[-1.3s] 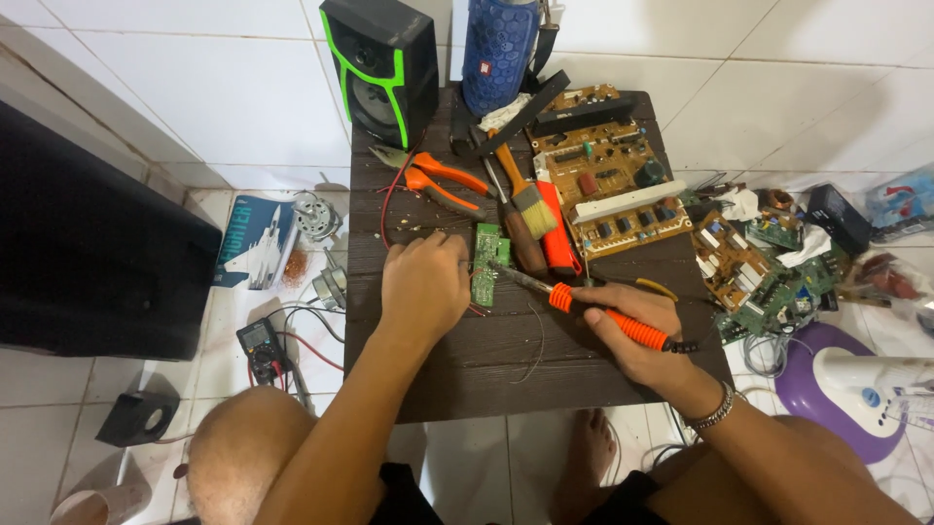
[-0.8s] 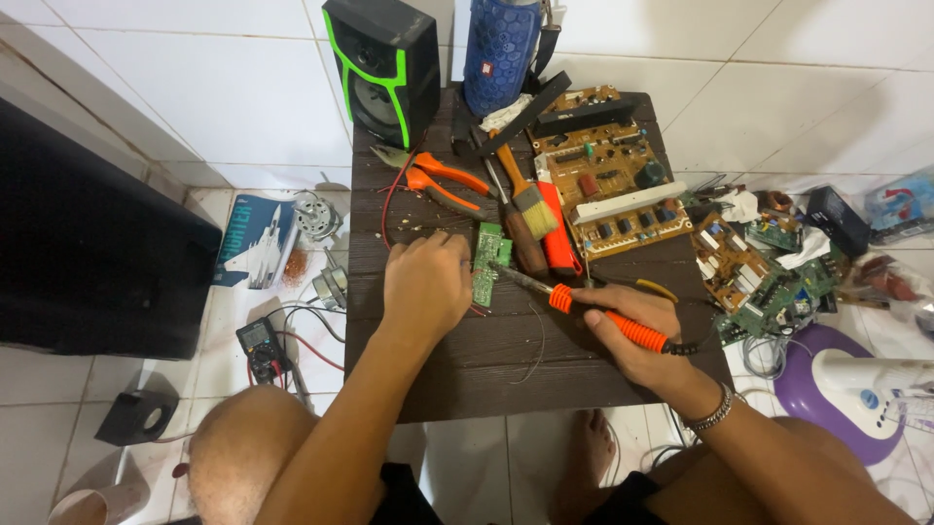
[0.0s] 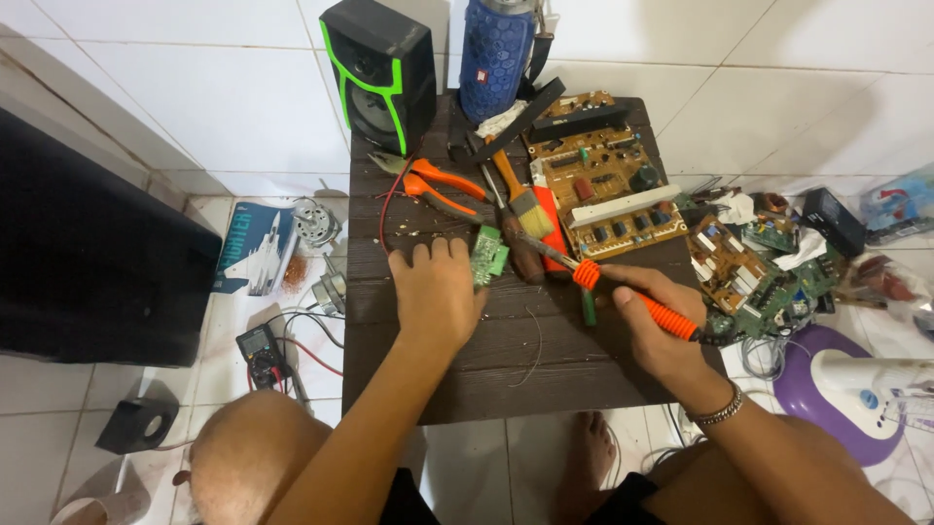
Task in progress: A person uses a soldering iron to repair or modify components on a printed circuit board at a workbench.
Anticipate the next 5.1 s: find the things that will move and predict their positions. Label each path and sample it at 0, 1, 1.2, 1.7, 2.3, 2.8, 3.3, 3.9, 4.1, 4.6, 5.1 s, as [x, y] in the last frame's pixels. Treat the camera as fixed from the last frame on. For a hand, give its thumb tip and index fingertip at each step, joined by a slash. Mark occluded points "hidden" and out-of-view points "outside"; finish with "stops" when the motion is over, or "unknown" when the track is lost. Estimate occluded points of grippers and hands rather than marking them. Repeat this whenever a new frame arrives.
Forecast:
orange soldering iron: [616, 287] [575, 302] [586, 301] [561, 344] [563, 344] [562, 344] [570, 335] [579, 326] stops
small green circuit board: [487, 260] [467, 263] [468, 265] [465, 264] [467, 261] stops
left hand: [478, 293]/[457, 257] [509, 332]/[509, 312] [429, 276]/[427, 268] [435, 281]/[434, 280] [436, 278]/[434, 281] stops
right hand: [615, 286]/[600, 271] [557, 302]/[548, 290] [578, 329]/[561, 295] [559, 346]/[551, 324] [562, 346]/[553, 322] [558, 345]/[551, 321] [571, 334]/[560, 316] [583, 322]/[567, 306] stops

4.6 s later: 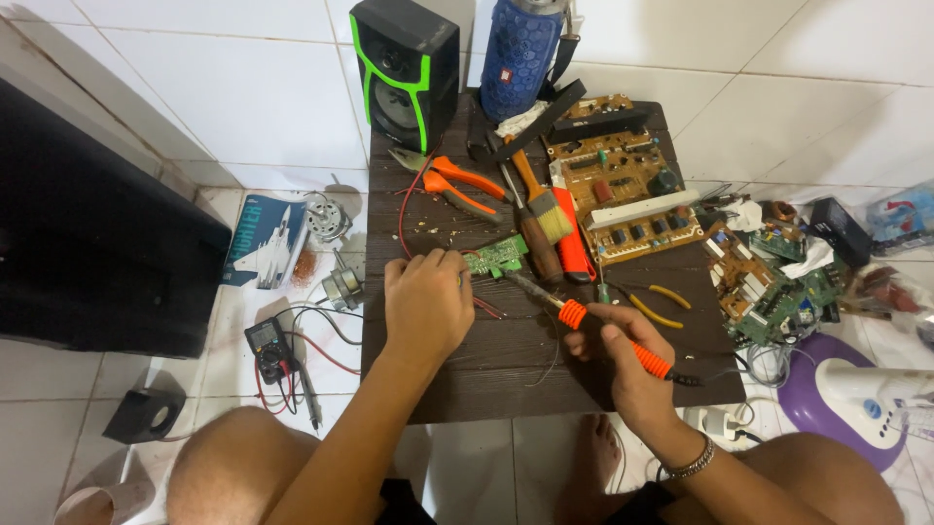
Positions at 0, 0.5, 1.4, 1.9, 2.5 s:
right hand: [607, 326]/[590, 311] [607, 323]/[590, 309] [591, 337]/[579, 319] [585, 341]/[576, 320] [584, 343]/[576, 323]

